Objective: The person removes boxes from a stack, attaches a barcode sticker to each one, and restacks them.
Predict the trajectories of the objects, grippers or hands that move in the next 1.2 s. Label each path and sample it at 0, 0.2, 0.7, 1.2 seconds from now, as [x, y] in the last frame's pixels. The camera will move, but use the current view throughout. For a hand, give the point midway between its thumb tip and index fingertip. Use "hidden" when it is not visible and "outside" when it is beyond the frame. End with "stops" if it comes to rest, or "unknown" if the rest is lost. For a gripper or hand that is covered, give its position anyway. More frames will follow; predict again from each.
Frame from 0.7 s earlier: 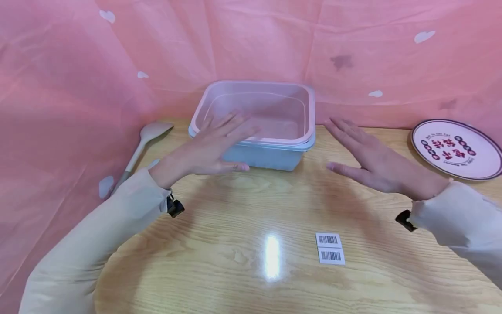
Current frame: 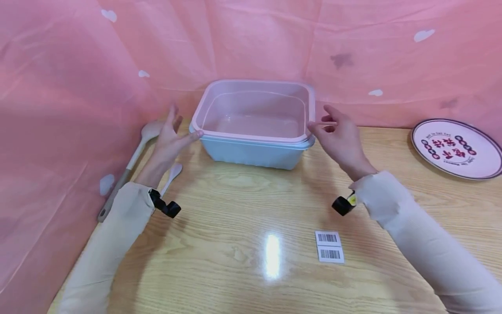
left hand: [196, 114] [207, 120] [215, 119] [216, 121]
right hand: [324, 113] [311, 119] [313, 123] [315, 118]

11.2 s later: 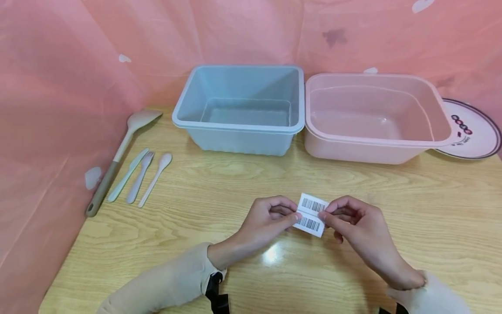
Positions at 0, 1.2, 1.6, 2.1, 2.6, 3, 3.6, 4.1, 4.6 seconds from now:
white barcode sticker: [313, 205] [298, 200] [295, 203] [293, 201] [296, 202] [299, 193] [305, 182] [316, 174] [308, 179]
white barcode sticker: [309, 224] [297, 220] [295, 221] [294, 219] [296, 217] [293, 213] [289, 208] [283, 211] [280, 205]
pale blue sticker backing sheet: [311, 215] [297, 211] [295, 215] [294, 213] [296, 211] [293, 204] [290, 198] [283, 204] [277, 199]
left hand: [308, 215] [301, 208] [301, 208] [301, 208] [302, 205] [295, 203] [287, 203] [283, 205] [277, 202]
right hand: [331, 215] [305, 205] [303, 206] [303, 206] [306, 202] [310, 192] [324, 175] [335, 167] [324, 172]

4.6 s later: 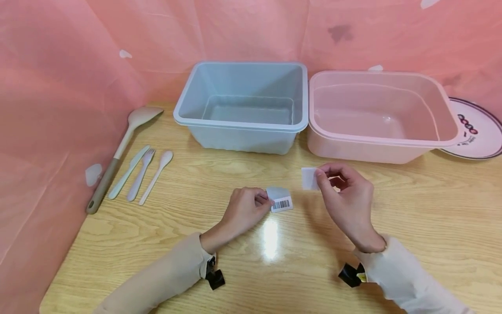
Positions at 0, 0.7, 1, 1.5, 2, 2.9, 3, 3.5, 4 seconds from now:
white barcode sticker: [311, 179] [298, 181] [296, 181] [299, 176] [299, 177] [254, 166] [249, 161] [238, 143] [236, 139]
left hand: [279, 201] [306, 181] [304, 181] [297, 180] [296, 180] [252, 167] [248, 162] [241, 146] [239, 140]
right hand: [327, 172] [312, 180] [309, 182] [314, 183] [321, 177] [273, 170] [267, 166] [253, 147] [251, 141]

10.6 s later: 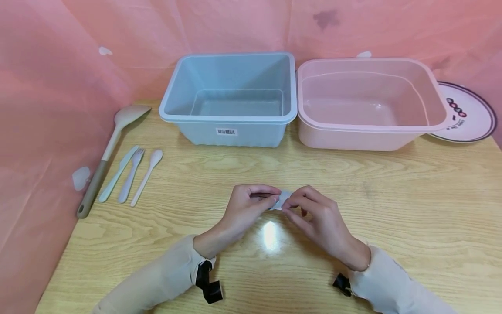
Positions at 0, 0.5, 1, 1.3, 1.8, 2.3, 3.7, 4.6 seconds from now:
white barcode sticker: [282, 208] [283, 209] [290, 213] [292, 213] [293, 209] [296, 211] [343, 171] [356, 144]
pale blue sticker backing sheet: [281, 199] [279, 196] [272, 189] [273, 198] [268, 201] hidden [264, 195] hidden
left hand: [288, 196] [282, 188] [274, 183] [277, 190] [283, 199] [298, 210] [339, 170] [356, 144]
right hand: [292, 211] [297, 218] [304, 221] [306, 221] [308, 217] [312, 214] [365, 176] [375, 147]

